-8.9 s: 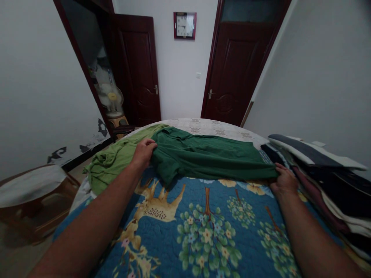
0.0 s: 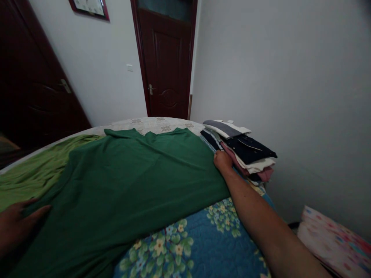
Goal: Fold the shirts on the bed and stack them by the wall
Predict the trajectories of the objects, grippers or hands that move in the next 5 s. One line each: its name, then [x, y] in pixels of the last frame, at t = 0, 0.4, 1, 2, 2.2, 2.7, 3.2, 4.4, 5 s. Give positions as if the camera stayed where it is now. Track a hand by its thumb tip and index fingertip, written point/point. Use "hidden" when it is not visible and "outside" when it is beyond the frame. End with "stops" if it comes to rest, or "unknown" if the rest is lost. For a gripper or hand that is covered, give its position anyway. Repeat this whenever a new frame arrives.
dark green T-shirt: [142, 181] [144, 188] [147, 189] [144, 185] [147, 185] [151, 186] [148, 184] [141, 180] [142, 181]
right hand: [216, 155]/[217, 156] [220, 158]/[220, 157] [201, 161]/[203, 156] [175, 162]/[172, 157] [160, 159]/[158, 154] [185, 142]/[189, 139] [200, 141]/[203, 141] [160, 166]/[160, 159] [159, 151]/[163, 146]

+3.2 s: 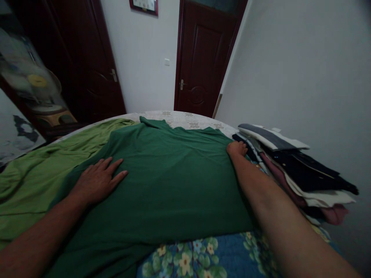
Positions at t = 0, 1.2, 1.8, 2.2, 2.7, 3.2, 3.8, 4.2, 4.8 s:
dark green T-shirt: [173, 178] [167, 172] [167, 173] [166, 172] [174, 172] [176, 176] [177, 176] [180, 176] [182, 176]
left hand: [125, 172]/[122, 161] [126, 171]/[121, 160] [126, 171]/[122, 159] [127, 171]/[122, 159] [127, 171]/[124, 159] [149, 214]/[155, 185] [148, 212]/[151, 189] [97, 222]/[101, 197] outside
right hand: [233, 144]/[234, 145] [188, 163]/[188, 155] [187, 146]/[190, 141] [207, 150]/[214, 147] [236, 168]/[242, 163] [211, 177]/[212, 166] [198, 190]/[200, 175] [245, 186]/[249, 177] [247, 227]/[241, 214]

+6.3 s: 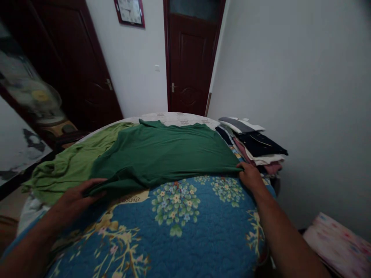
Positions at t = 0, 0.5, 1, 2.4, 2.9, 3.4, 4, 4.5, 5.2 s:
dark green T-shirt: [168, 153] [169, 156] [173, 147] [168, 158] [165, 166] [167, 164] [165, 164] [164, 163] [166, 160]
left hand: [106, 191]/[106, 184] [99, 183]/[105, 178] [114, 138]/[109, 136] [87, 180]/[85, 180] [74, 203]/[77, 196] [127, 167]/[132, 156] [123, 157]/[123, 156] [122, 158]/[123, 158] [124, 158]/[123, 160]
right hand: [241, 172]/[235, 167] [238, 158]/[236, 158] unknown

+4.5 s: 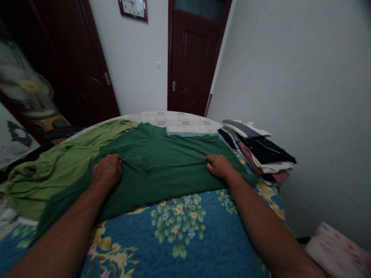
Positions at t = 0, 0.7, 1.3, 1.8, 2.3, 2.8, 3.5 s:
left hand: [121, 160]/[121, 160] [123, 160]/[121, 161] [123, 160]/[121, 160] [123, 160]/[121, 160] [122, 159]/[121, 160] [121, 159]/[121, 159] [105, 168]/[99, 168]
right hand: [209, 164]/[205, 161] [232, 162]/[231, 159] [240, 146]/[239, 145] [234, 155]/[232, 155] [235, 154]/[234, 156] [238, 151]/[236, 153] unknown

